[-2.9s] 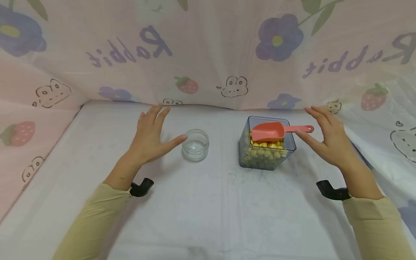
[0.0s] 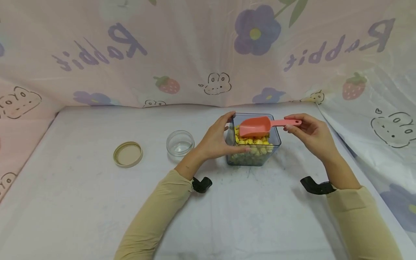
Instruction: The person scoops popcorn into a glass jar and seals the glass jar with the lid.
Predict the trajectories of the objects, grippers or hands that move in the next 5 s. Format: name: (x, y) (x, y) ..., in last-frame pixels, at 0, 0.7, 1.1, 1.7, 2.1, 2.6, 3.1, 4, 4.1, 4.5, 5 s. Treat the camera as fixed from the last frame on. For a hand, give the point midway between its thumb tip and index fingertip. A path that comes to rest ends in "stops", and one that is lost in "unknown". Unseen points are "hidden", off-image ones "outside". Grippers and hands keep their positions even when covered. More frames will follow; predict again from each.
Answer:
pink plastic scoop: (263, 126) (272, 122) (268, 125) (261, 129) (254, 130) (259, 129) (263, 126) (270, 122) (270, 121) (271, 120) (261, 115)
left hand: (244, 130) (244, 130) (244, 130) (244, 130) (244, 130) (244, 130) (244, 130) (244, 129) (244, 129) (244, 129) (233, 123)
right hand: (289, 123) (298, 115) (291, 116) (284, 125) (275, 127) (282, 128) (285, 128) (292, 123) (293, 123) (293, 122) (285, 116)

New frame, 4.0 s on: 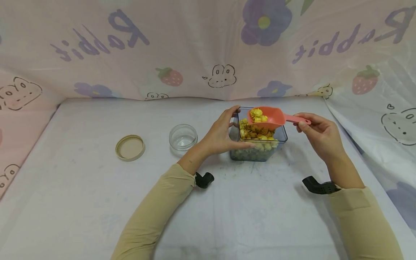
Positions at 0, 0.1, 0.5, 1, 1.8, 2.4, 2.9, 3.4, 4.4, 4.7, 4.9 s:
pink plastic scoop: (277, 118) (277, 117) (278, 115) (268, 111) (237, 108) (215, 113) (209, 116) (205, 121) (203, 124) (208, 119) (215, 115)
left hand: (249, 125) (249, 124) (249, 124) (238, 118) (183, 131) (184, 136) stops
right hand: (299, 119) (300, 119) (301, 118) (293, 112) (266, 107) (241, 112) (234, 114) (229, 116) (225, 119) (233, 116) (242, 113)

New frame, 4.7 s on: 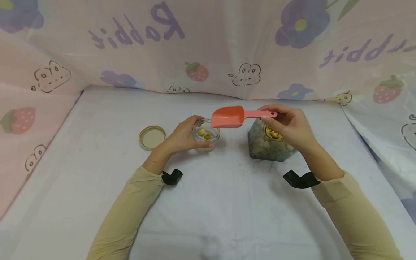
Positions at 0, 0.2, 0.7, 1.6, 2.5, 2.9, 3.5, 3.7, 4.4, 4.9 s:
pink plastic scoop: (237, 116) (245, 113) (268, 109) (312, 115) (306, 117) (305, 116) (290, 119) (291, 120) (283, 123) (291, 122)
left hand: (210, 132) (210, 131) (221, 123) (263, 121) (274, 124) stops
right hand: (263, 115) (273, 113) (298, 112) (343, 118) (334, 113) (329, 110) (311, 115) (313, 116) (306, 121) (312, 121)

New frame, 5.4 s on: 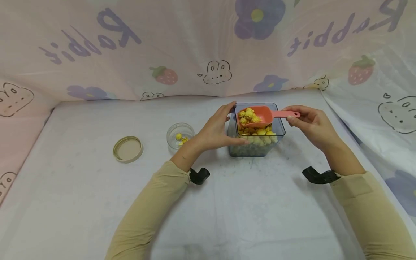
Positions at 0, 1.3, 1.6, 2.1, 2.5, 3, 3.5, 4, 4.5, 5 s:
pink plastic scoop: (266, 115) (266, 111) (261, 111) (240, 111) (222, 114) (207, 116) (204, 119) (201, 121) (200, 122) (206, 117)
left hand: (245, 121) (244, 120) (229, 119) (191, 126) (184, 131) (179, 134) stops
right hand: (287, 114) (291, 111) (287, 111) (266, 112) (248, 113) (231, 114) (226, 115) (223, 117) (222, 117) (230, 114)

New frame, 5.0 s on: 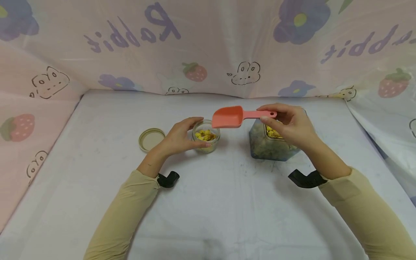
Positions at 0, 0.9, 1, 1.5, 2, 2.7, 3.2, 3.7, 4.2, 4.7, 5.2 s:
pink plastic scoop: (237, 116) (270, 110) (277, 110) (304, 110) (309, 117) (305, 118) (298, 117) (293, 120) (290, 123) stops
left hand: (207, 132) (230, 122) (235, 121) (262, 121) (273, 123) (274, 123) unknown
right hand: (262, 115) (302, 114) (307, 114) (336, 113) (341, 117) (330, 109) (317, 106) (313, 110) (310, 113) (312, 116) (310, 118)

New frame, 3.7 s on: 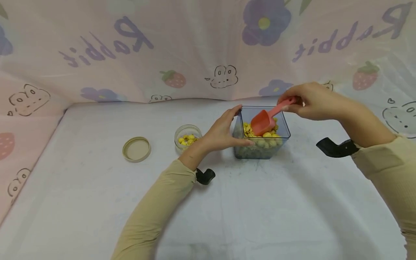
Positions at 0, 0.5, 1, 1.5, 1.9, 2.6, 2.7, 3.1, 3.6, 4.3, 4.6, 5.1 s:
pink plastic scoop: (268, 118) (265, 121) (265, 122) (263, 122) (262, 125) (271, 121) (272, 121) (274, 119) (272, 112) (239, 106) (220, 109) (216, 115)
left hand: (249, 124) (250, 123) (250, 123) (251, 124) (250, 123) (250, 123) (250, 123) (250, 123) (243, 123) (192, 127) (187, 132) (187, 135)
right hand: (285, 108) (282, 110) (285, 114) (283, 115) (283, 120) (292, 122) (293, 122) (295, 121) (297, 115) (264, 107) (244, 110) (237, 112)

